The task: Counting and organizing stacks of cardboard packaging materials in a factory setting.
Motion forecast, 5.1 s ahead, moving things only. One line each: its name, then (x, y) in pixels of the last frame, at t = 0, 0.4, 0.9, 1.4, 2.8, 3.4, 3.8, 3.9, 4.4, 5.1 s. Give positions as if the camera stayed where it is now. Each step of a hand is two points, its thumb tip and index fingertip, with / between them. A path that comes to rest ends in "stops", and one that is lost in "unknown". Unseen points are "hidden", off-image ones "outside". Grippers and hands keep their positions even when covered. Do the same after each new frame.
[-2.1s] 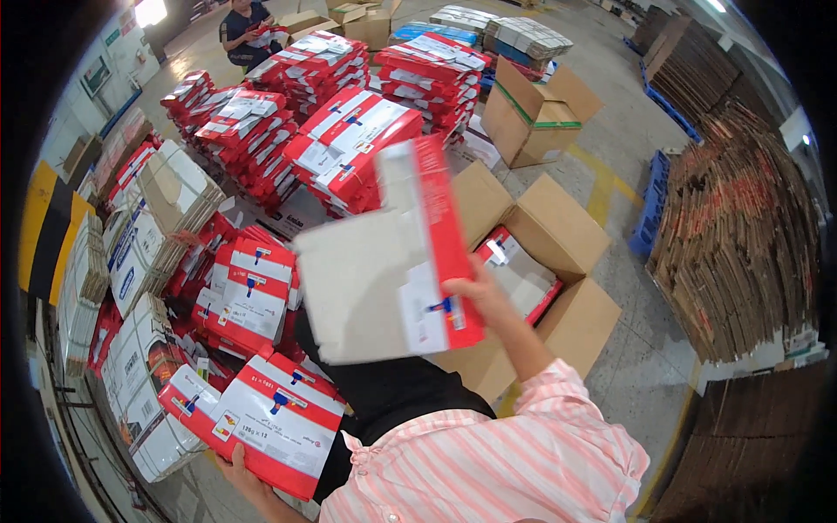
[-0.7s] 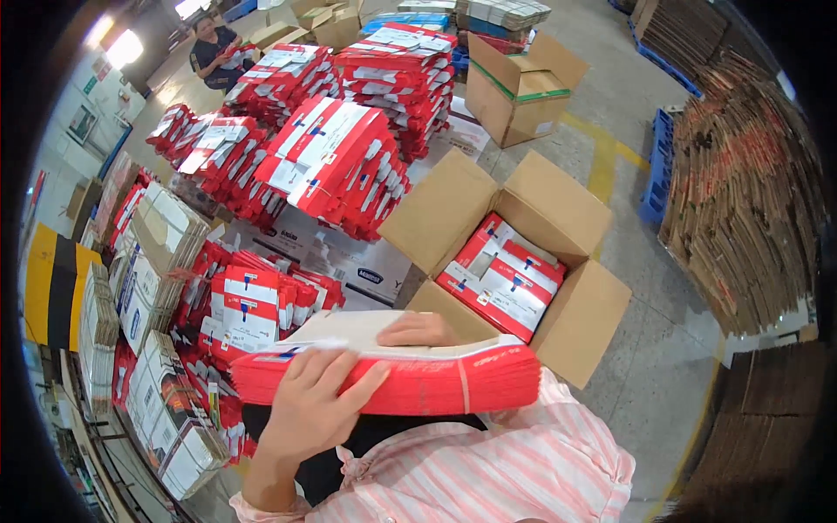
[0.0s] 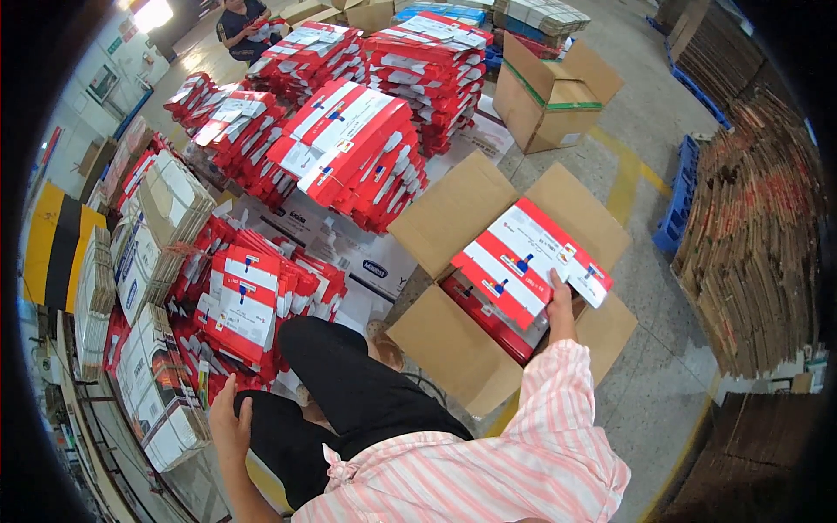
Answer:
red and white flat carton bundle: (526, 264) (520, 281) (515, 271) stops
red and white flat carton bundle: (243, 298) (243, 298) (243, 298) (279, 291) (218, 242) (210, 305) (223, 323) (227, 340) (234, 381) (223, 387)
red and white flat carton bundle: hidden hidden (213, 302) (242, 281) (217, 404) (225, 390) (234, 414) (235, 419) (209, 424) (209, 424)
left hand: (251, 401)/(235, 374) (258, 399)/(242, 377) (256, 359)/(247, 358) (272, 327)/(277, 333) (246, 422)/(238, 419) (261, 399)/(245, 398) (264, 414)/(250, 411) (265, 420)/(246, 416) (244, 402)/(242, 384) (239, 417)/(211, 407)
right hand: (551, 272)/(549, 270) (513, 300)/(521, 295) (298, 261)/(296, 254) (287, 264)/(293, 246) (242, 234)/(231, 204) (245, 326)/(232, 331) (254, 335)/(237, 343) (254, 349)/(225, 350) (246, 372)/(237, 359) (242, 364)/(221, 358)

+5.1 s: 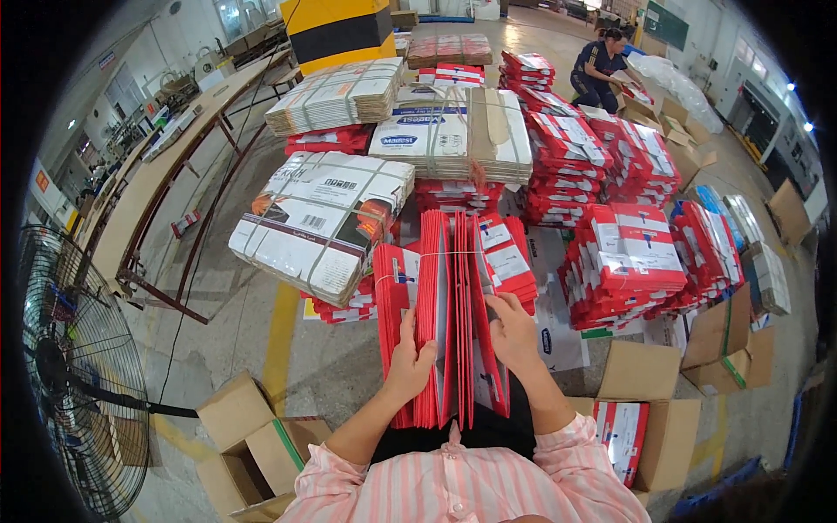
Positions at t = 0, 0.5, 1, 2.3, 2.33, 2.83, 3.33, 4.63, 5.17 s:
left hand: (431, 343)/(410, 306) (429, 341)/(406, 305) (436, 342)/(413, 304) (457, 351)/(431, 307) (457, 350)/(430, 307) (460, 356)/(431, 305) (458, 354)/(431, 305) (456, 346)/(438, 308) (448, 341)/(436, 309)
right hand: (495, 321)/(485, 297) (489, 323)/(485, 305) (488, 326)/(487, 305) (478, 323)/(486, 306) (478, 323)/(487, 306) (477, 320)/(486, 313) (461, 322)/(479, 312) (469, 323)/(476, 312) (474, 324)/(477, 309)

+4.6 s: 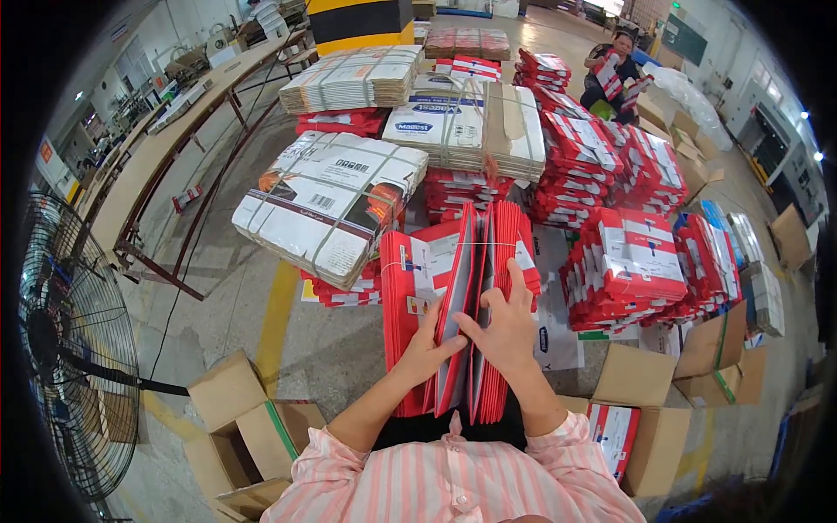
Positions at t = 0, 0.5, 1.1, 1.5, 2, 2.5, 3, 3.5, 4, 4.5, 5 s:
red and white flat carton bundle: (479, 311) (481, 310) (526, 340) (550, 337) stops
red and white flat carton bundle: (409, 307) (409, 307) (427, 320) (463, 317) (460, 314) (463, 316) (470, 316) stops
left hand: (463, 337)/(446, 298) (455, 331)/(443, 298) (413, 329)/(408, 311) (469, 339)/(447, 298) (453, 333)/(430, 295) (456, 334)/(433, 294) (460, 336)/(439, 297) stops
right hand: (478, 314)/(487, 304) (483, 315)/(488, 301) (569, 328)/(576, 308) (479, 319)/(484, 313) (483, 324)/(487, 317) (498, 318)/(496, 292) (491, 311)/(494, 304) (492, 316)/(493, 305) (491, 314)/(493, 305) stops

